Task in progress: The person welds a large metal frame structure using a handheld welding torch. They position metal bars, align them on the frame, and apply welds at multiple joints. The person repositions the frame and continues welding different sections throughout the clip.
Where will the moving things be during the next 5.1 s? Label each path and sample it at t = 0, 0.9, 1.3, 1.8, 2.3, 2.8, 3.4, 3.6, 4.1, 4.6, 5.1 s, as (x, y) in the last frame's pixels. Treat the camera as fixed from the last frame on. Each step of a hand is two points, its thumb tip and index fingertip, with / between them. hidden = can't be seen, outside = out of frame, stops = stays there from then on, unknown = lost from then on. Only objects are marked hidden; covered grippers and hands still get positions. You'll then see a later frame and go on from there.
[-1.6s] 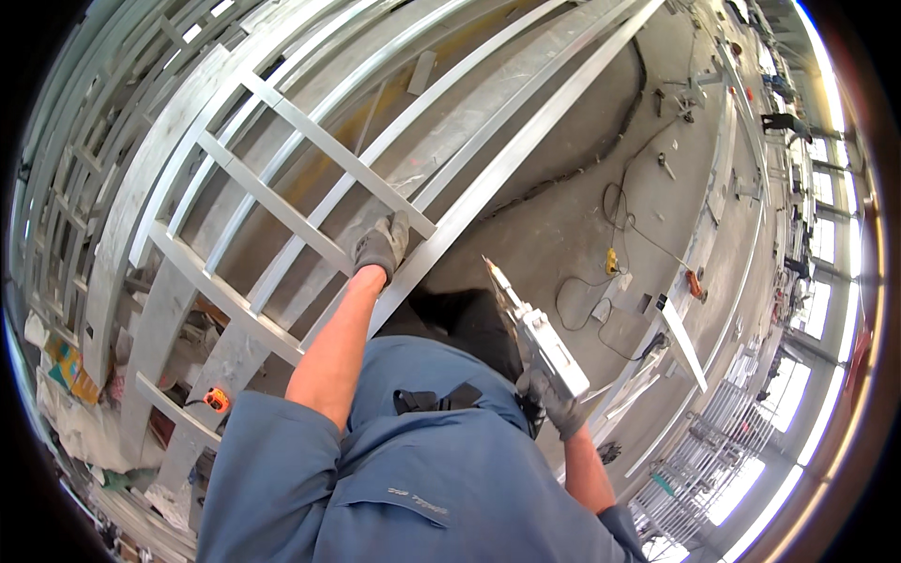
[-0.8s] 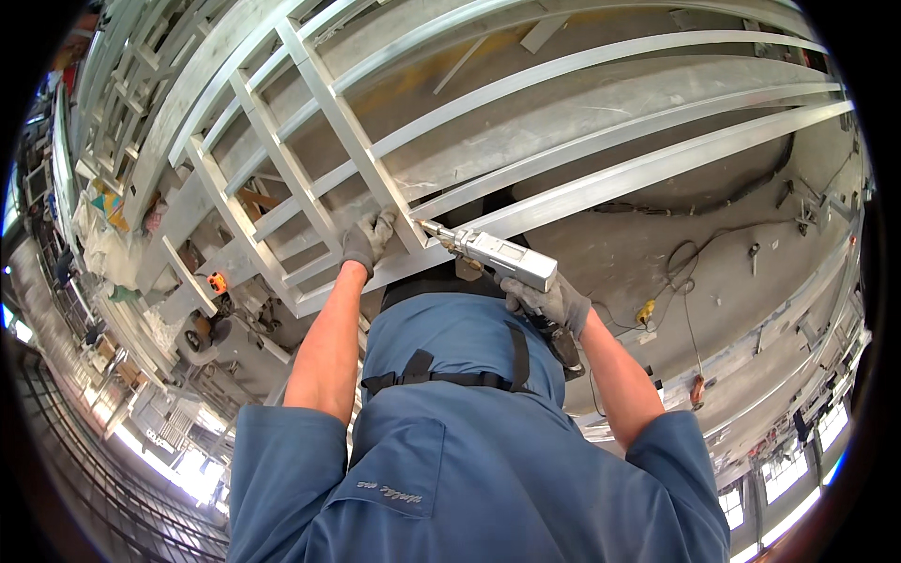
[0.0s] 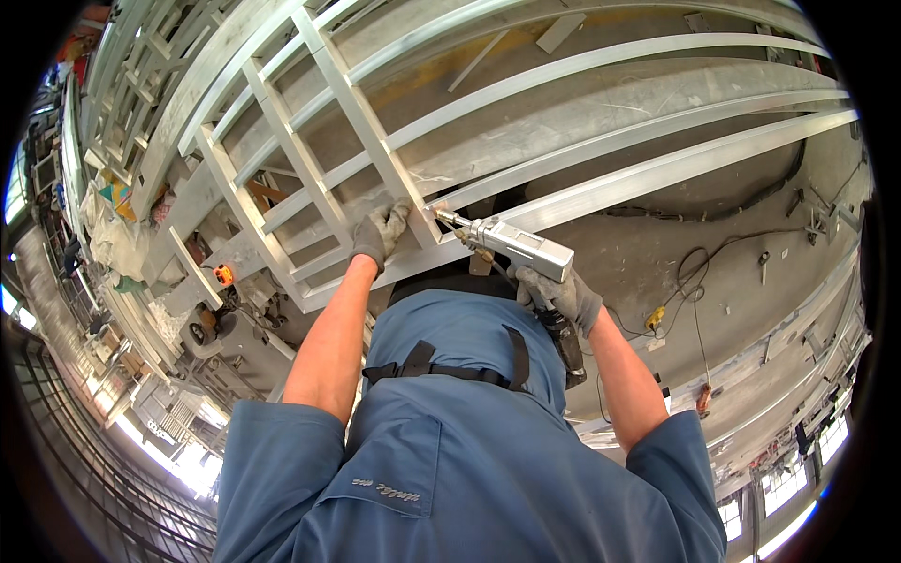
silver handheld welding torch: (521, 248) (511, 255) (513, 258) (507, 218) (481, 176) (475, 181) (479, 189) (486, 181) (443, 88) (433, 88) (429, 90)
left hand: (405, 202)/(401, 206) (400, 204)/(397, 209) (403, 204)/(398, 214) (357, 156)/(354, 156) (369, 140)/(364, 159) (364, 145)/(361, 157) (367, 142)/(365, 156) (348, 122)/(355, 138) (338, 89)/(351, 123) (337, 94)/(351, 129) (338, 96)/(348, 134)
right hand: (517, 272)/(511, 271) (507, 279)/(505, 267) (508, 286)/(507, 271) (500, 245)/(496, 237) (473, 199)/(471, 214) (466, 206)/(465, 217) (468, 213)/(467, 214) (474, 202)/(475, 210) (431, 109)/(433, 133) (422, 107)/(427, 127) (414, 110)/(420, 125)

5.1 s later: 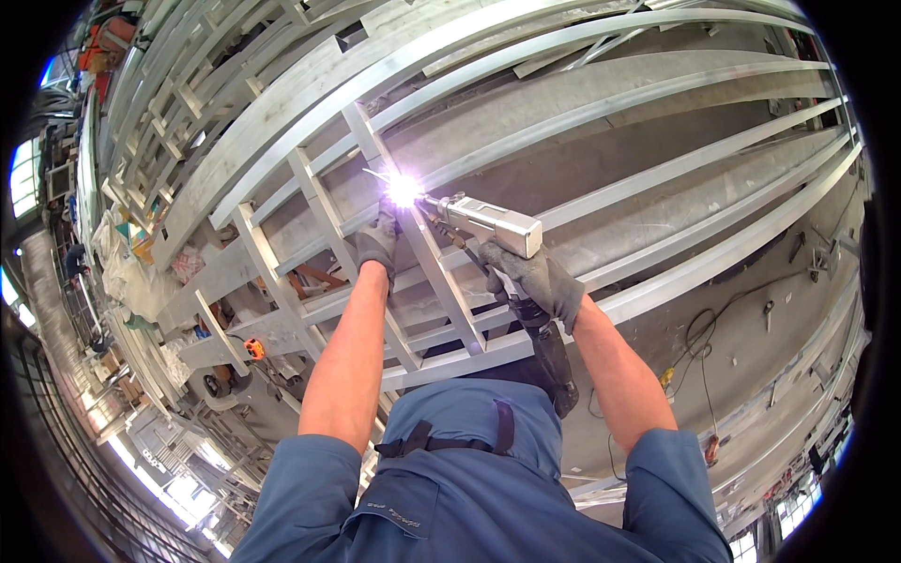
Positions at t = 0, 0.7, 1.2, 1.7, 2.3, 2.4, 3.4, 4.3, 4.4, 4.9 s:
silver handheld welding torch: (491, 224) (507, 229) (459, 126) (449, 129) (446, 129) (445, 130) (444, 152) (662, 373) (672, 388) (663, 393)
large metal railing frame: (542, 183) (542, 183) (542, 183) (542, 183) (542, 183) (542, 183) (542, 183) (542, 183) (790, 135) (814, 167)
left hand: (386, 198)/(393, 233) (388, 196)/(390, 226) (392, 200)/(391, 230) (391, 201)/(394, 232) (391, 205)/(388, 223) (391, 205)/(389, 224) (383, 211)/(384, 228) (568, 291)/(557, 238) (607, 294)/(609, 240) (628, 286)/(626, 250)
right hand: (481, 248)/(479, 254) (496, 250)/(496, 262) (448, 145)/(451, 170) (440, 146)/(444, 169) (433, 148)/(439, 168) (433, 149)/(439, 169) (427, 178)/(427, 178) (653, 379)/(649, 370) (657, 393)/(654, 386) (644, 395)/(648, 386)

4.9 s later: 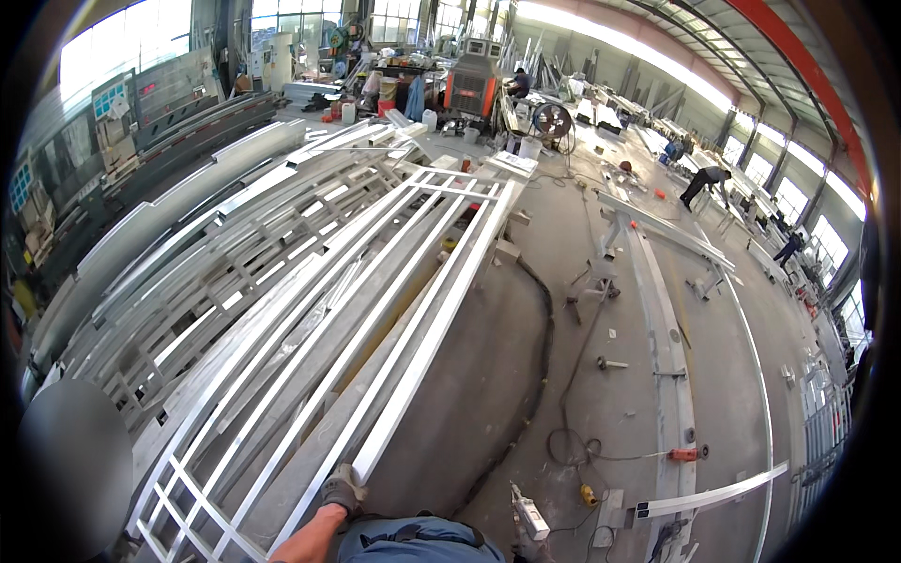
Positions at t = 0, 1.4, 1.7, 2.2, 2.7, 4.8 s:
silver handheld welding torch: (531, 518) (504, 507) (495, 501) (496, 497) (514, 512) (456, 415)
large metal railing frame: (369, 324) (299, 306) (287, 311) (309, 275) (309, 270) (242, 468)
left hand: (367, 492)/(348, 475) (186, 365)/(168, 328) (189, 373)/(153, 314) (311, 336)/(278, 302) (253, 350)/(249, 345) outside
right hand: (513, 534)/(514, 527) (494, 523)/(497, 518) (489, 516)/(491, 514) (490, 514)/(492, 513) (496, 520)/(502, 520) (443, 461)/(441, 453)

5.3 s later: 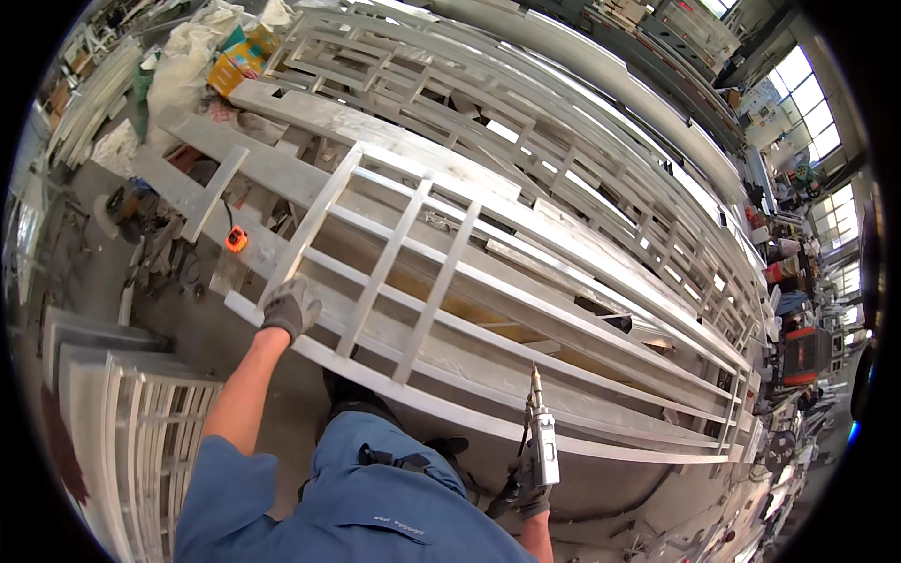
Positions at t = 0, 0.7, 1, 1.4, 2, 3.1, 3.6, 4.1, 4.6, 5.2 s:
silver handheld welding torch: (543, 448) (406, 144) (381, 149) (394, 156) (388, 155) (379, 158) (385, 162) (384, 162) (388, 168) (390, 197)
large metal railing frame: (514, 303) (469, 247) stops
left hand: (317, 302)/(303, 286) (348, 200)/(332, 185) (344, 203)/(331, 186) (345, 204)/(331, 185) (344, 202)/(330, 184) (345, 203)/(330, 184) (346, 202)/(331, 185) (343, 202)/(330, 182) (339, 198)/(330, 184) (334, 199)/(328, 192)
right hand: (521, 460)/(525, 447) (385, 155)/(388, 172) (365, 153)/(374, 172) (380, 163)/(382, 177) (375, 163)/(378, 176) (364, 164)/(374, 182) (368, 169)/(379, 186) (367, 168)/(378, 185) (373, 175)/(383, 191) (379, 199)/(369, 215)

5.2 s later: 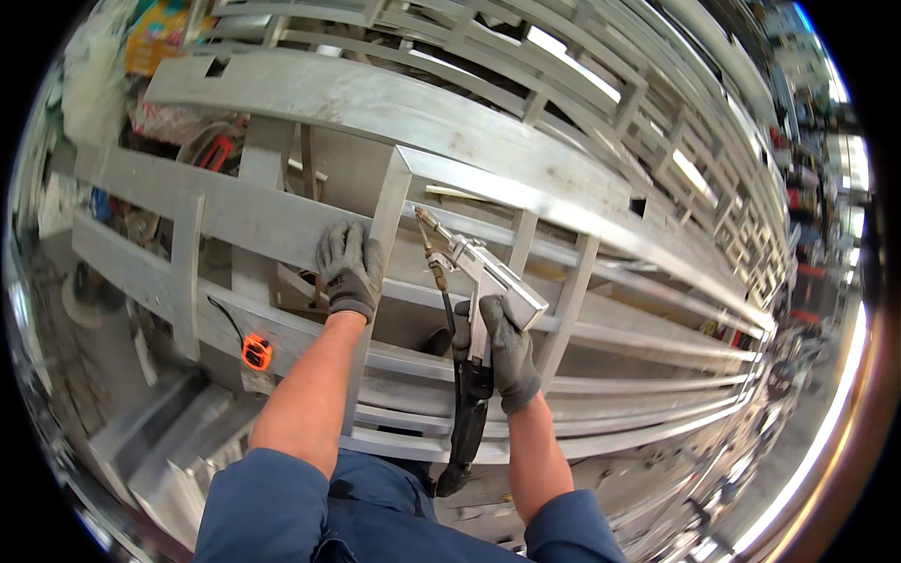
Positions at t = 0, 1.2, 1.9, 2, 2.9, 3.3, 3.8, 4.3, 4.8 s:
silver handheld welding torch: (497, 283) (469, 287) (463, 293) (462, 295) (445, 367) (439, 365) (435, 372) (441, 415) (411, 432)
left hand: (374, 244)/(358, 227) (365, 242)/(353, 224) (365, 240)/(353, 224) (365, 239)/(353, 223) (364, 232)/(352, 217) (365, 231)/(356, 217) (359, 235)/(353, 215) (358, 225)/(351, 213) (357, 219)/(350, 208)
right hand: (485, 298)/(465, 313) (449, 301)/(435, 305) (443, 310)/(433, 314) (441, 312)/(431, 315) (429, 381)/(415, 387) (424, 380)/(412, 383) (418, 390)/(408, 385) (424, 431)/(413, 430) (399, 449)/(388, 443)

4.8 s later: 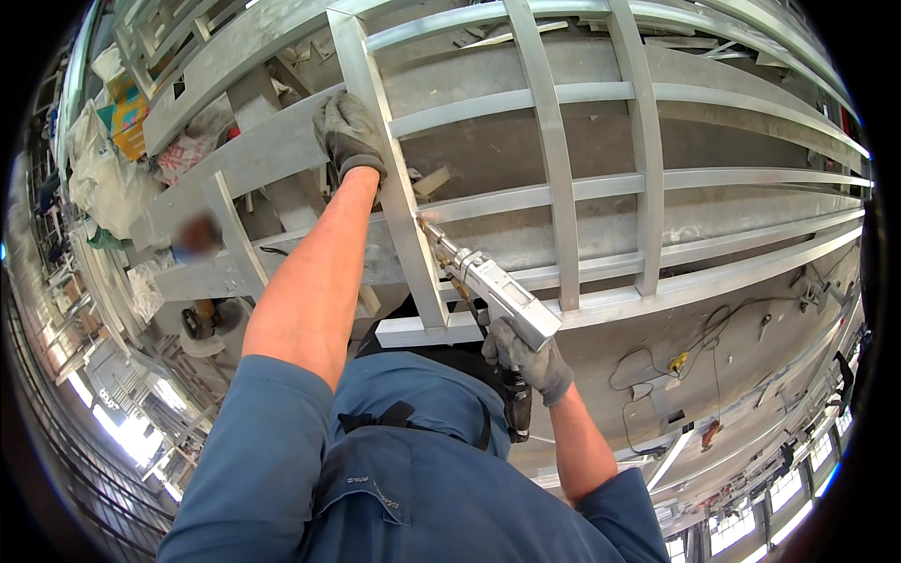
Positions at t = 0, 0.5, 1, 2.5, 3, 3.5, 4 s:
silver handheld welding torch: (508, 298) (505, 298) (506, 305) (514, 367) (506, 367) (503, 370) (547, 388)
left hand: (347, 95)/(343, 94) (347, 97)/(342, 94) (345, 96)/(342, 93) (341, 87)/(339, 91) (337, 84)/(336, 90) (327, 96)/(331, 101) (356, 92)/(344, 92)
right hand: (496, 325)/(486, 322) (490, 328)/(487, 315) (493, 330)/(487, 318) (507, 393)/(501, 377) (501, 393)/(502, 370) (498, 401)/(499, 373) (531, 416)/(532, 394)

